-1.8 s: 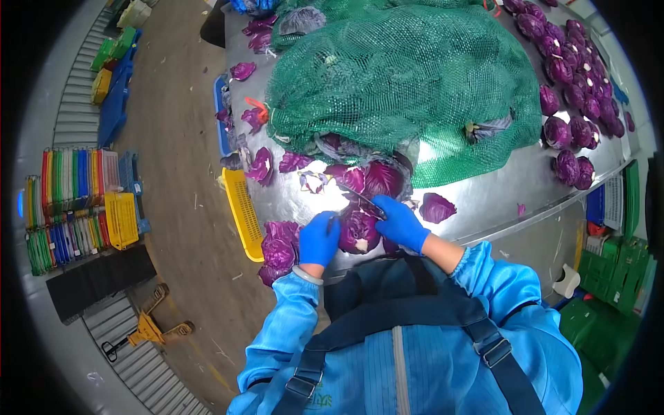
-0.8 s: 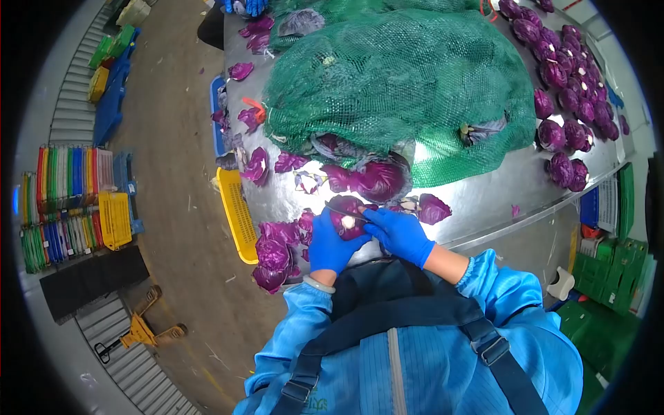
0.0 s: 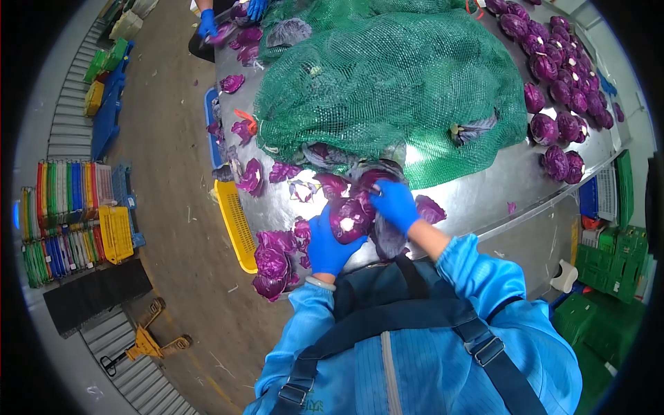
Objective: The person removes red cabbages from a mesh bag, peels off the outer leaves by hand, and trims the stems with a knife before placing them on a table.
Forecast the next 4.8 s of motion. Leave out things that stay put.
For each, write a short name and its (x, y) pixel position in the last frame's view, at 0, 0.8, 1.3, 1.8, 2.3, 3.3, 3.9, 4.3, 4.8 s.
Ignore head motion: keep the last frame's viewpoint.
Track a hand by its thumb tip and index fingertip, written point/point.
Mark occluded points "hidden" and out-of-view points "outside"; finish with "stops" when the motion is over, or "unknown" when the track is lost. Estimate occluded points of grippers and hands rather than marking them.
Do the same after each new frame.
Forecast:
red cabbage: (350, 219) (350, 233) (341, 240) (336, 234) (336, 233) (346, 239) (328, 214) stops
curved knife: hidden (354, 196) (351, 220) (347, 215) (325, 223) (373, 172) (367, 165) (346, 177) (345, 180)
left hand: (365, 241)/(326, 208) (357, 253)/(340, 213) (354, 258)/(323, 226) (346, 246)/(320, 217) (344, 246)/(333, 215) (354, 261)/(331, 211) (322, 227)/(305, 201) (338, 223)/(301, 201) (303, 213)/(331, 195)
right hand: (370, 196)/(373, 187) (352, 216)/(354, 197) (357, 247)/(351, 216) (355, 228)/(347, 211) (357, 239)/(353, 213) (391, 190)/(394, 179) (372, 203)/(379, 173) (358, 215)/(355, 184) (359, 214)/(355, 182)

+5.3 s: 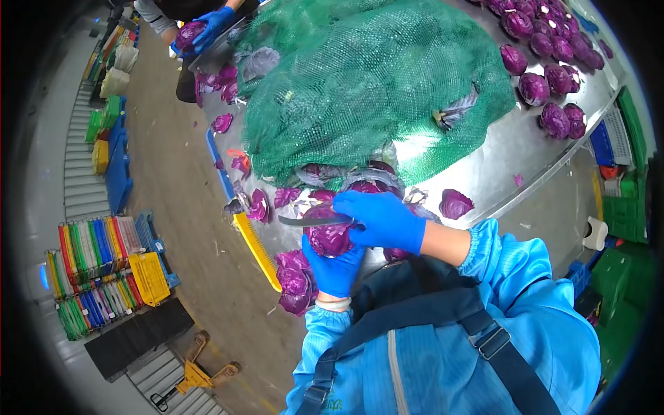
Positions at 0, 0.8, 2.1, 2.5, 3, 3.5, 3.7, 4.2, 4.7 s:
red cabbage: (330, 230) (335, 245) (536, 118) stops
red cabbage: hidden hidden hidden hidden (349, 92) (362, 109) (361, 105) (336, 168) (323, 254)
curved knife: (316, 221) (336, 200) (526, 187) (444, 139) (339, 1) (361, 78) (359, 70) (363, 225) (349, 222)
green mesh bag: (378, 93) (378, 93) (378, 93) (378, 93) (360, 58) (366, 98) stops
pile of loose cabbage leaves: (368, 190) (368, 190) (339, 213) (233, 238) hidden hidden hidden hidden hidden
left hand: (309, 234)/(331, 214) (304, 242)/(322, 220) (417, 226)/(413, 202) (291, 257)/(285, 237) (343, 145)/(346, 128) (371, 101)/(344, 101) (364, 98)/(336, 96) (311, 184)/(294, 165) (341, 274)/(303, 249)
right hand: (353, 232)/(336, 208) (365, 238)/(349, 215) (535, 159)/(524, 157) (431, 166)/(423, 154) (357, 30)/(344, 8) (371, 101)/(376, 94) (369, 92)/(373, 92) (387, 207)/(359, 171) (377, 234)/(370, 216)

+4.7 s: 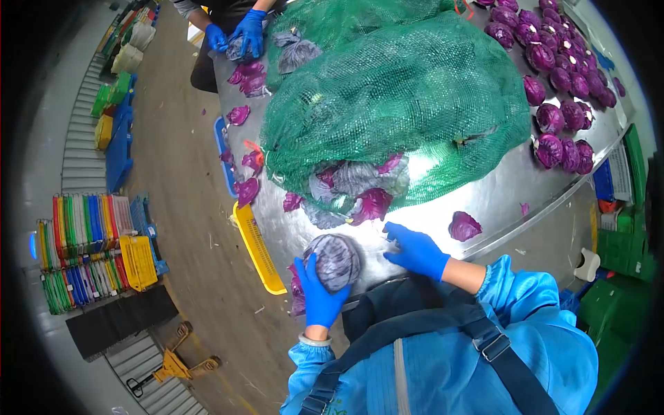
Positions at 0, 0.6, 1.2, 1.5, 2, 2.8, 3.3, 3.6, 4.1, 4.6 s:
red cabbage: (332, 262) (341, 251) (344, 241) (339, 241) (332, 267) (343, 256) (342, 253) (344, 249) (342, 249) (331, 231)
curved knife: (368, 234) (353, 230) (359, 222) (354, 223) (356, 224) (334, 211) (330, 226) (334, 209) (336, 210) (320, 202)
left hand: (349, 285)/(313, 256) (355, 265)/(315, 240) (361, 254)/(323, 228) (347, 248)/(314, 225) (328, 275)/(302, 264) (342, 259)/(314, 240) (355, 255)/(312, 252) (353, 264)/(316, 237) (343, 251)/(312, 245) (332, 232)/(308, 224)
right hand: (390, 248)/(385, 230) (372, 256)/(367, 243) (377, 241)/(375, 234) (379, 244)/(379, 238) (373, 236)/(373, 225) (349, 228)/(348, 214) (346, 242)/(336, 230) (347, 222)/(342, 207) (350, 231)/(350, 210) (338, 211)/(335, 201)

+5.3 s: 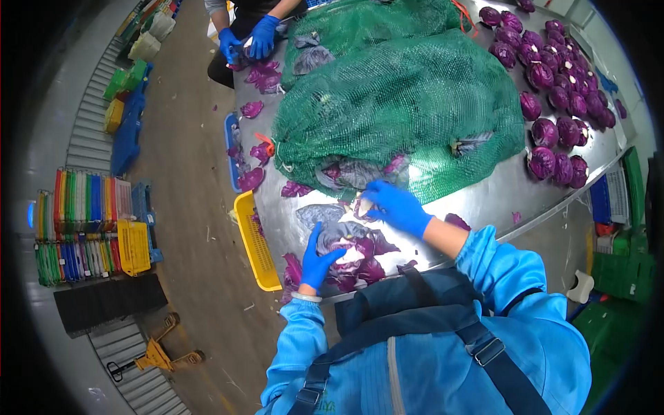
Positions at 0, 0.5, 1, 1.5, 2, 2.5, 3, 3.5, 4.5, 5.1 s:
red cabbage: (344, 247) (342, 234) (346, 242) (345, 237) (345, 234) (346, 236) (347, 236) (351, 228) (354, 221) (330, 252)
curved knife: (348, 187) (340, 206) (346, 189) (339, 202) (346, 192) (341, 207) (341, 210) (361, 193) (353, 171) (339, 205)
left hand: (343, 250)/(321, 224) (346, 234)/(320, 225) (349, 254)/(326, 221) (350, 235)/(313, 223) (358, 241)/(320, 215) (340, 250)/(320, 217) (342, 242)/(329, 213) (295, 246)/(293, 239) (367, 237)/(325, 213) (317, 240)/(310, 228)
right hand: (370, 212)/(365, 196) (357, 225)/(349, 211) (357, 204)/(358, 185) (350, 215)/(352, 199) (355, 204)/(355, 185) (357, 240)/(354, 205) (361, 238)/(361, 207) (371, 228)/(375, 206) (367, 184)/(369, 175) (354, 214)/(355, 201)

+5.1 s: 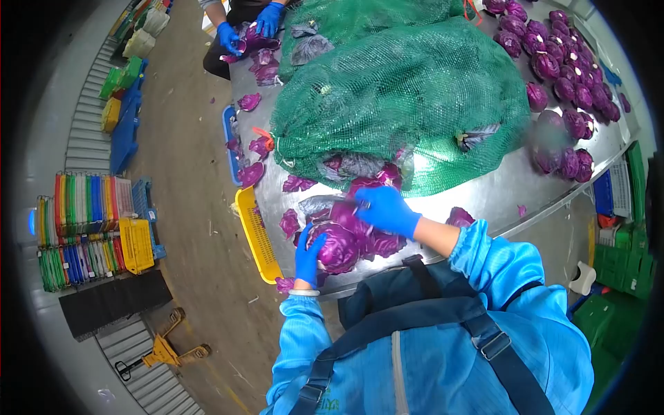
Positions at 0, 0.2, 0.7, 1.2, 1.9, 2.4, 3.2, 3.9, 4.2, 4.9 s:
red cabbage: (334, 248) (325, 244) (351, 236) (369, 208) (376, 201) (364, 216) (361, 215) (358, 244) (356, 237) (360, 247)
curved knife: (342, 200) (365, 171) (350, 204) (376, 204) (391, 180) (400, 167) (352, 175) (348, 225) (353, 215) (350, 181)
left hand: (320, 236)/(313, 224) (298, 239)/(316, 226) (359, 261)/(335, 231) (390, 225)/(342, 192) (393, 215)/(343, 183) (378, 233)/(338, 201) (383, 221)/(345, 194) (372, 256)/(343, 222) (369, 251)/(340, 220) (369, 256)/(335, 228)
right hand: (358, 210)/(358, 197) (377, 182)/(383, 167) (361, 235)/(359, 205) (398, 223)/(393, 206) (393, 198)/(388, 179) (403, 193)/(411, 180) (360, 186)/(365, 171) (365, 238)/(357, 201) (375, 238)/(357, 203) (376, 217)/(367, 190)

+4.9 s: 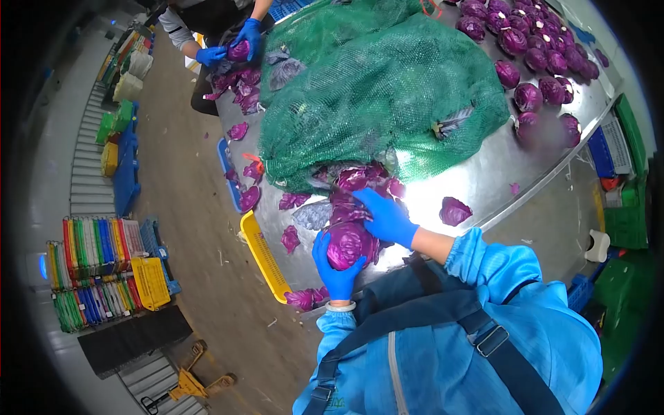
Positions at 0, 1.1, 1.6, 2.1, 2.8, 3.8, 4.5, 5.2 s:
red cabbage: (348, 246) (315, 249) (321, 239) (500, 179) (536, 112) (512, 83) (512, 83) hidden
red cabbage: hidden hidden hidden hidden hidden (355, 143) (358, 156) (344, 232)
curved knife: (336, 189) (317, 208) (331, 191) (503, 215) (549, 138) (320, 48) (366, 115) (362, 200)
green mesh bag: (382, 102) (382, 102) (382, 102) (382, 102) (382, 102) (370, 90) (384, 108) (384, 108)
left hand: (365, 256)/(329, 234) (327, 248)/(315, 226) (358, 249)/(341, 220) (435, 226)/(437, 199) (383, 224)/(394, 203) (333, 135)/(331, 123) (352, 146)/(334, 133) (360, 248)/(320, 226)
right hand: (366, 219)/(353, 194) (334, 241)/(321, 211) (359, 241)/(343, 188) (516, 184)/(501, 188) (553, 121)/(547, 116) (342, 77)/(334, 61) (366, 141)/(366, 138) (377, 221)/(375, 201)

